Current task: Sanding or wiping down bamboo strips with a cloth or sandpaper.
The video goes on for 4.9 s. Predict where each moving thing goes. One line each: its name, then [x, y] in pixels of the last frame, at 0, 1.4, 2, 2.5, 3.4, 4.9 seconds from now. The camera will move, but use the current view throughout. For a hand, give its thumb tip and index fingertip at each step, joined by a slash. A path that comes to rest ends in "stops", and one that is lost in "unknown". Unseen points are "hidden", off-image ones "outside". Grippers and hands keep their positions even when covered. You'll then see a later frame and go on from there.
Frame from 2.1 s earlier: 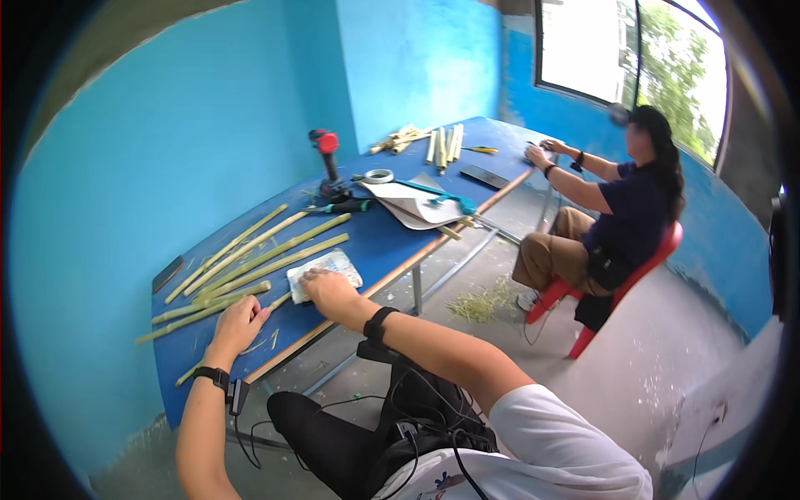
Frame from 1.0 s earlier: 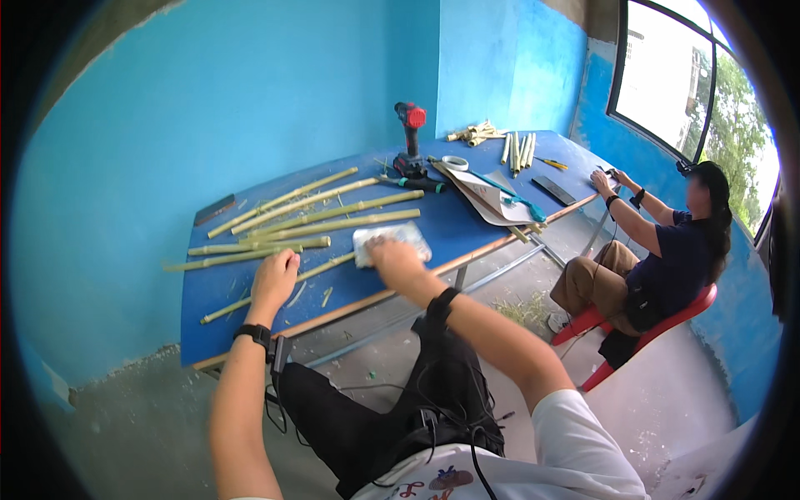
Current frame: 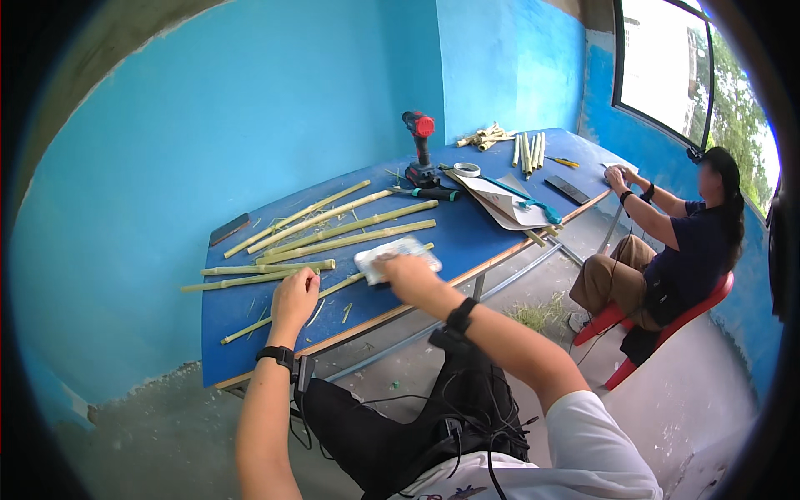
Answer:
white-backed sandpaper sheet: [396, 259] [373, 241] [365, 228] [361, 205] [373, 186] [376, 204]
thin bamboo stick: [332, 290] [343, 277] [326, 258] [308, 238] [298, 255] [293, 258]
thick green bamboo pole: [250, 280] [250, 280] [250, 280] [250, 280] [232, 328] [377, 377]
thick pale drilled bamboo pole: [269, 267] [269, 267] [269, 267] [269, 267] [251, 318] [375, 344]
thick yellow-green bamboo pole: [352, 226] [352, 226] [352, 226] [352, 226] [352, 226] [352, 265]
thick yellow-green bamboo pole: [348, 240] [348, 240] [348, 240] [348, 240] [348, 240] [360, 283]
left hand: [321, 279]/[316, 282] [338, 287]/[326, 279] [328, 266]/[312, 255] [301, 249]/[294, 243] [300, 255]/[300, 251] [302, 264]/[294, 260]
right hand: [393, 282]/[385, 274] [396, 228]/[379, 233] [382, 238]/[364, 227] [379, 217]/[358, 201] [395, 192]/[377, 181] [399, 203]/[384, 200]

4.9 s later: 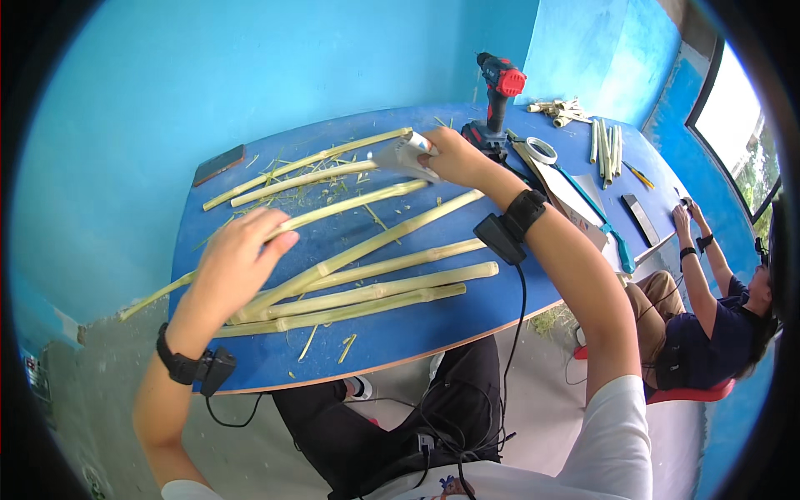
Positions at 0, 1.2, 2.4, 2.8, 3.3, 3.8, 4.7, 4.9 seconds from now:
white-backed sandpaper sheet: [408, 156] [332, 146] [345, 176] [387, 158] [386, 158] [373, 162] [344, 178] [374, 164]
thin bamboo stick: [285, 226] [324, 243] [290, 198] stops
thick yellow-green bamboo pole: [362, 249] [378, 299] stops
thick yellow-green bamboo pole: [369, 270] [383, 322] stops
left hand: [297, 238]/[287, 228] [337, 244]/[336, 229] [304, 196]/[296, 197] [302, 195]/[293, 198] [303, 194]/[293, 197] [302, 196]/[294, 197] stops
right hand: [436, 161]/[419, 153] [362, 155]/[341, 144] [353, 201]/[335, 193] [386, 181]/[370, 173] [386, 182]/[370, 175] [377, 186]/[362, 180] [359, 198]/[339, 189] [380, 182]/[380, 179]

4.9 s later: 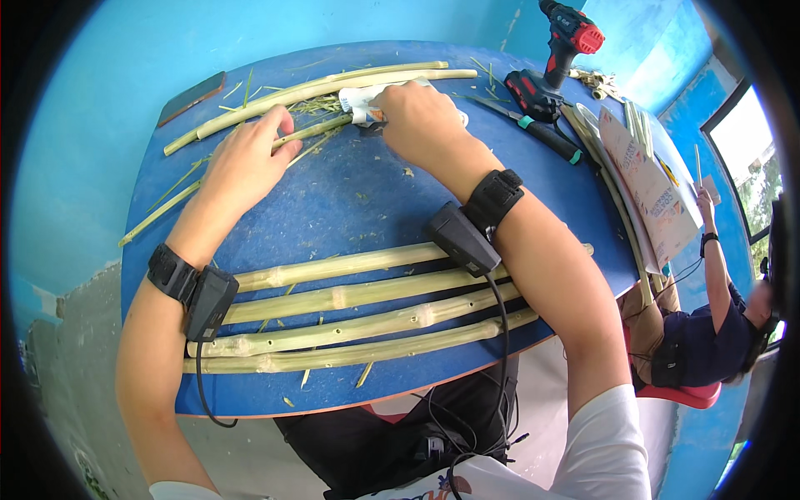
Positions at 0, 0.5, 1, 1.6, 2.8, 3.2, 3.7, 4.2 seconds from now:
white-backed sandpaper sheet: [388, 102] [368, 104] [344, 117] [362, 115] [365, 118] [353, 125] [382, 114] [401, 110]
thin bamboo stick: [282, 141] [278, 139] [280, 145] [280, 144] [308, 146] [311, 145] stops
left hand: [295, 141]/[281, 135] [295, 134]/[278, 139] [302, 148]/[288, 143] [297, 148]/[286, 142] [292, 147]/[269, 148] [294, 150]/[286, 146] [291, 147]/[277, 151] [283, 152]/[272, 145]
right hand: [394, 124]/[392, 121] [385, 124]/[385, 122] [369, 134]/[351, 123] [372, 131]/[366, 128] [364, 144]/[363, 140] [355, 150]/[356, 146] [375, 136]/[375, 136] [391, 136]/[387, 131]

